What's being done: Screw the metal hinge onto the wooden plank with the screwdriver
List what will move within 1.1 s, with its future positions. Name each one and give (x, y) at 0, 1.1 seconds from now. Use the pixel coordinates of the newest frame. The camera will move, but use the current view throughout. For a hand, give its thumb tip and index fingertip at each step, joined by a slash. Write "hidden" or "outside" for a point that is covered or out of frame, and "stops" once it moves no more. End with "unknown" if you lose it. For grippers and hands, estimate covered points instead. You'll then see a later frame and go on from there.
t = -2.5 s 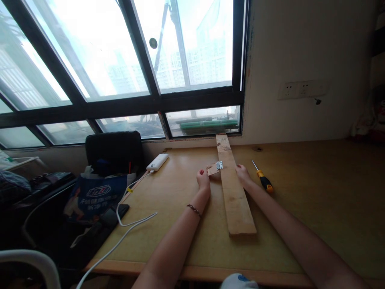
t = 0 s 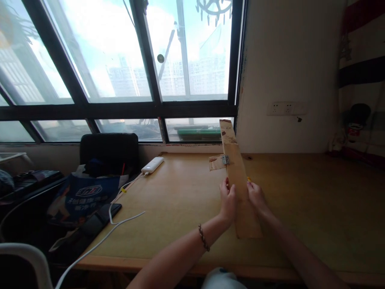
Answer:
wooden plank with hinged wood block: (236, 177) (284, 150)
left hand: (233, 185)/(229, 177) (291, 179)/(286, 171)

